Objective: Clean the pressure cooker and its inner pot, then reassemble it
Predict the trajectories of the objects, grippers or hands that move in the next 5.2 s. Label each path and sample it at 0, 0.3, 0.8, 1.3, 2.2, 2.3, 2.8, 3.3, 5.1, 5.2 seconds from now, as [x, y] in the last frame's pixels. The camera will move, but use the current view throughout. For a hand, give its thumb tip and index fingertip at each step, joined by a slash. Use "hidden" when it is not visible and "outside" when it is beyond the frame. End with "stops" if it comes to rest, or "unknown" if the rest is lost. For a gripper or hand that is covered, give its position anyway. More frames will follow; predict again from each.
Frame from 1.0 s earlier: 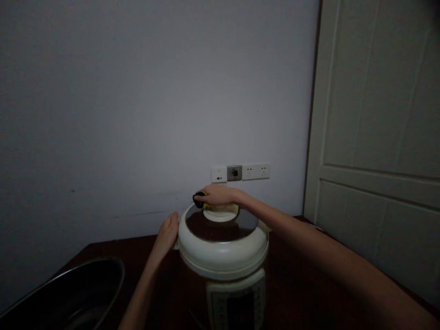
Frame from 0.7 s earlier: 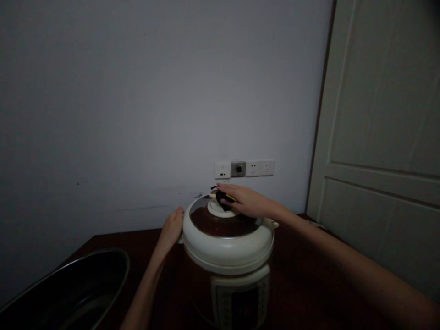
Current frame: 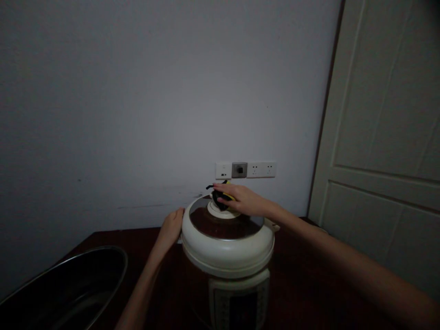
yellow cleaning cloth with black trim: [222, 197] [214, 198] [223, 197] [224, 195] [222, 194] [225, 196] [257, 197] [233, 162] hidden [204, 203]
left hand: [184, 209]/[191, 219] [184, 209]/[192, 218] [184, 209]/[191, 217] [184, 210]/[191, 217] [184, 208]/[192, 216] [183, 208]/[192, 215] [180, 190]/[182, 188] [230, 160]/[228, 161] unknown
right hand: [219, 201]/[211, 189] [210, 200]/[205, 196] [219, 198]/[213, 188] [214, 190]/[209, 193] [216, 188]/[214, 196] [219, 192]/[212, 189] [253, 181]/[238, 174] [249, 144]/[239, 140] [266, 211]/[263, 202] [266, 211]/[263, 202]

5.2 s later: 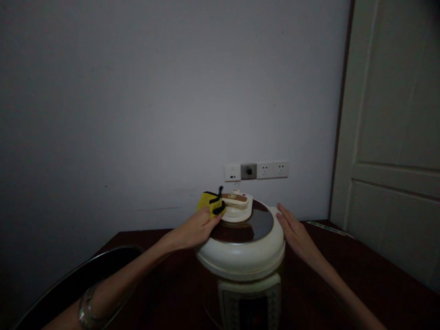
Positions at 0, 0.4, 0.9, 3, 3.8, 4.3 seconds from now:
yellow cleaning cloth with black trim: [211, 205] [236, 223] [267, 236] [208, 208] [268, 211] [275, 211]
left hand: [224, 215]/[227, 221] [261, 251]/[257, 225] [299, 285]/[293, 242] [206, 205]/[212, 205] [294, 230]/[287, 213] [294, 246]/[297, 229]

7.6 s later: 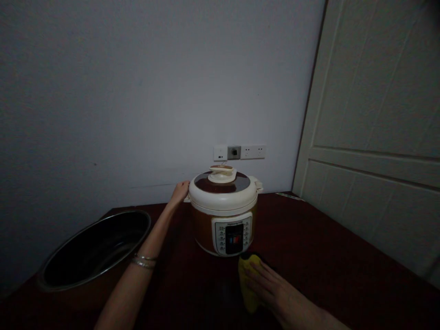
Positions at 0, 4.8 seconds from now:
yellow cleaning cloth with black trim: [250, 280] [269, 197]
left hand: [190, 182]/[194, 188] [194, 190]/[198, 198]
right hand: [266, 307]/[243, 284] [265, 202]/[267, 190]

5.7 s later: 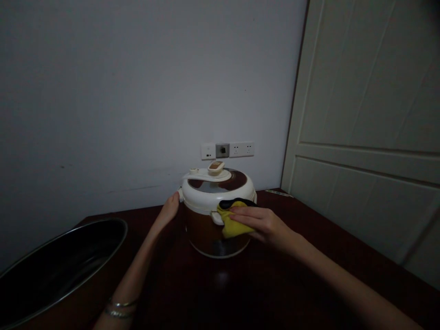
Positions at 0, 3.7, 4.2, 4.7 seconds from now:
yellow cleaning cloth with black trim: [235, 218] hidden [247, 210] [226, 226]

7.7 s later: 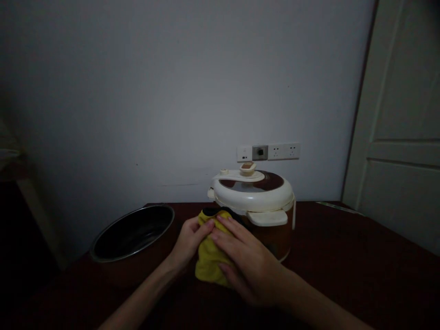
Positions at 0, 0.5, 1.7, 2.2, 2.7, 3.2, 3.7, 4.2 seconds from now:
yellow cleaning cloth with black trim: [214, 249] [191, 188] [219, 189] [211, 189] [210, 204] [208, 201] [213, 201] [212, 204]
left hand: [214, 223]/[219, 228] [190, 186]/[193, 186] [227, 202]/[228, 185] [211, 196]/[215, 193] [209, 197]/[210, 204] [207, 193]/[207, 202] [210, 199]/[215, 197] [210, 200]/[212, 205]
right hand: [226, 263]/[209, 241] [300, 192]/[291, 178] [294, 189]/[284, 185] stops

